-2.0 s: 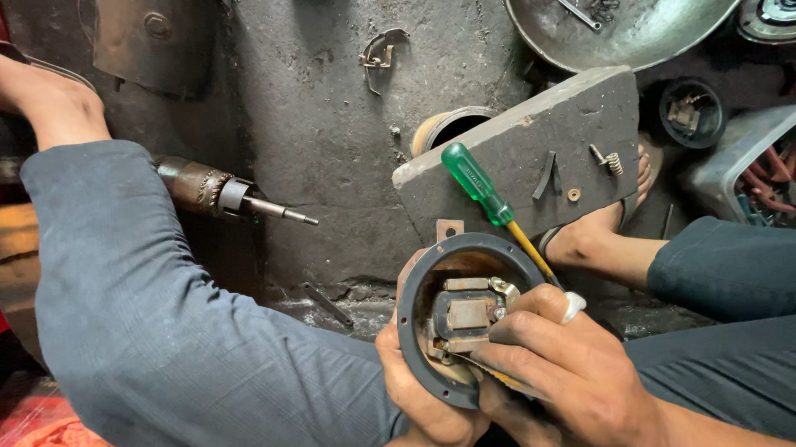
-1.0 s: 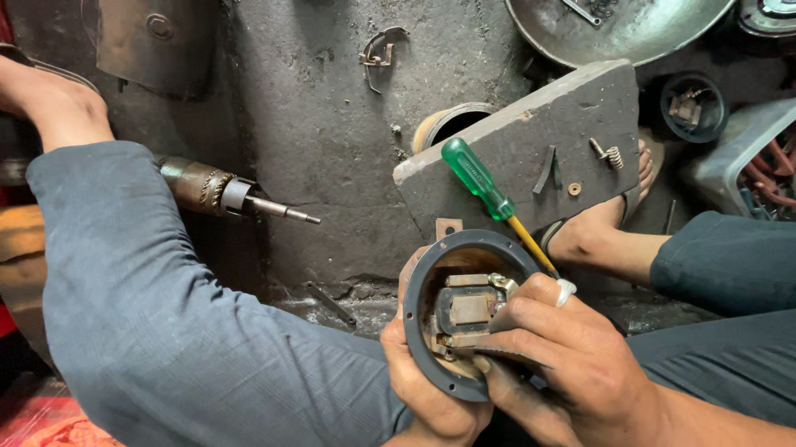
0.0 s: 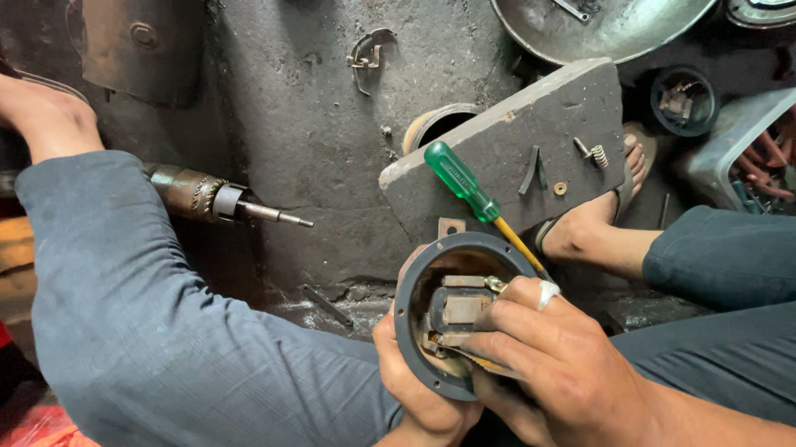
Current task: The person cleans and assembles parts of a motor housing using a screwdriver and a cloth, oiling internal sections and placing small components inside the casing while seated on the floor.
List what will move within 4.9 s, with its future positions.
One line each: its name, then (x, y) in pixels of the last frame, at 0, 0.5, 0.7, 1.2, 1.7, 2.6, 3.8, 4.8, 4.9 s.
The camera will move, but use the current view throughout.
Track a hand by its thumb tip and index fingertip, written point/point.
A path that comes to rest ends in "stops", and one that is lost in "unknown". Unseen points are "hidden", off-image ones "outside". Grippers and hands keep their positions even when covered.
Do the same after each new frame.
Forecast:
round black metal housing with coil: (469, 315) (461, 315) (460, 316) (459, 316) (434, 304) (351, 272) (381, 273) (405, 273) (407, 271)
broken hacksaw blade with yellow paint: (485, 363) (482, 363) (479, 374) (483, 365) (584, 274) outside (455, 434) (530, 181) (534, 178)
folded dark sandpaper strip: (532, 169) (532, 169) (532, 169) (532, 169) (532, 169) (532, 169) (532, 169) (542, 134) (542, 134)
left hand: (406, 313)/(452, 287) (395, 309)/(426, 290) (396, 309)/(430, 289) (385, 309)/(426, 285) (356, 296)/(401, 264) (272, 301)/(322, 237) (294, 300)/(334, 257) (316, 289)/(368, 252) (318, 289)/(370, 251)
right hand: (480, 387)/(465, 346) (473, 377)/(462, 344) (470, 396)/(457, 363) (468, 385)/(456, 355) (584, 297)/(557, 291) outside outside (520, 141)/(547, 129) (524, 135)/(537, 122)

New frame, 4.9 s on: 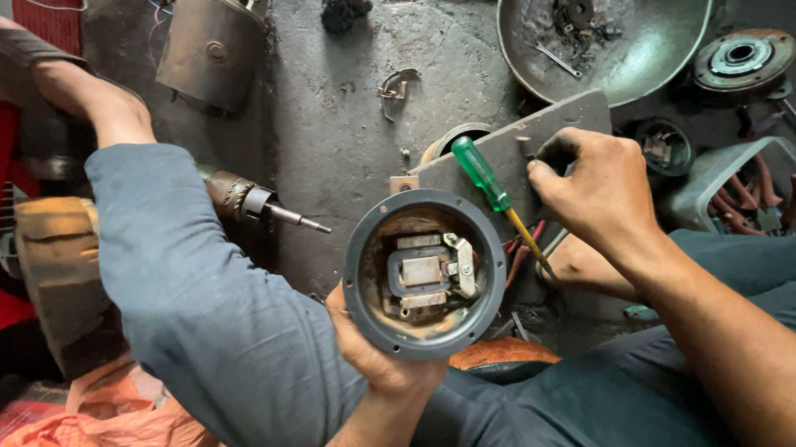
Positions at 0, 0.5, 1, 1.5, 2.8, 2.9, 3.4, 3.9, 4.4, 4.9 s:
round black metal housing with coil: (424, 274) (428, 278) (447, 294) (460, 294) (483, 312) (473, 312) (489, 203) (478, 195) (477, 207) (472, 200)
broken hacksaw blade with yellow paint: (540, 203) (556, 185) stops
folded dark sandpaper strip: (547, 156) (500, 231) (435, 335) (444, 324) hidden hidden hidden hidden hidden hidden
left hand: (342, 287)/(391, 253) (350, 283)/(398, 249) (364, 293)/(408, 227) (384, 290)/(422, 229) (416, 291)/(461, 259) (406, 281)/(459, 273) (409, 141)/(471, 104) (400, 148)/(464, 117) (411, 156)/(467, 158) (411, 155)/(462, 135)
right hand: (532, 160)/(543, 150) (505, 328)/(475, 289) (472, 373)/(448, 332) (488, 377)/(445, 336) (504, 391)/(476, 358) (504, 390)/(483, 363) (496, 284)/(466, 260) (482, 284)/(483, 263) (511, 284)/(456, 236) (480, 273)/(452, 241)

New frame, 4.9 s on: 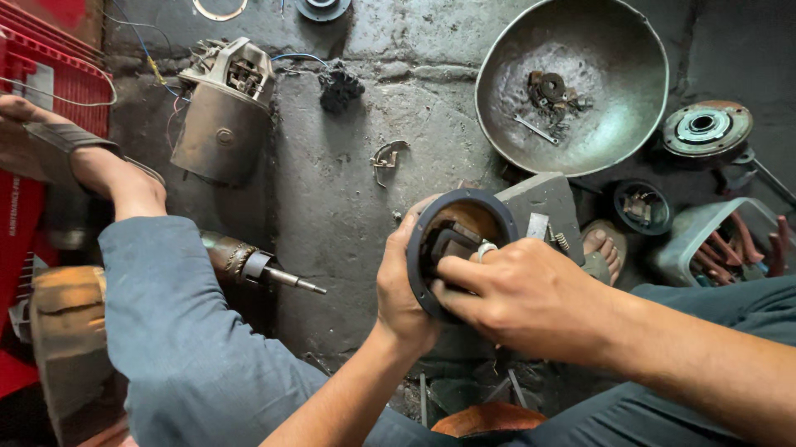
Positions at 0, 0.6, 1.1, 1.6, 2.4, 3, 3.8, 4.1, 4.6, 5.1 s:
round black metal housing with coil: (461, 255) (457, 257) (456, 258) (464, 265) (460, 263) (476, 271) (469, 273) (472, 278) (473, 279) (453, 267)
left hand: (407, 217)/(451, 198) (395, 222)/(441, 191) (389, 226)/(436, 196) (407, 230)/(451, 201) (399, 227)/(447, 202) (423, 236)/(465, 208) (409, 238)/(458, 203) (415, 240)/(463, 207) (425, 247)/(467, 218) (389, 241)/(434, 205)
right hand: (471, 321)/(445, 292) (473, 330)/(466, 313) (476, 332)/(433, 292) (471, 338)/(465, 318) (481, 342)/(439, 302) (481, 344)/(476, 326) (488, 351)/(457, 318) (485, 350)/(461, 322) (477, 343)/(475, 333) (486, 341)/(441, 311)

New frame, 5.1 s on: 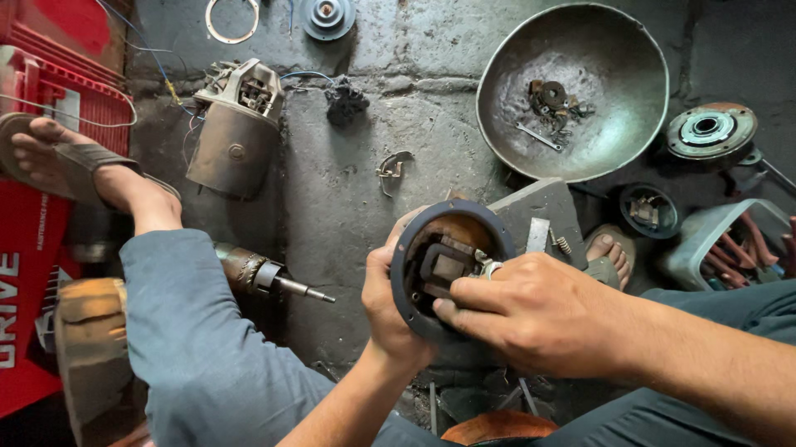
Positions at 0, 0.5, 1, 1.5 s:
round black metal housing with coil: (453, 271) (458, 271) (468, 277) (453, 277)
left hand: (393, 246)/(434, 213) (401, 241)/(442, 212) (422, 253)/(459, 220) (390, 250)/(440, 211)
right hand: (485, 341)/(441, 312) (477, 341)/(434, 307) (475, 339)/(476, 333) (494, 354)/(456, 318)

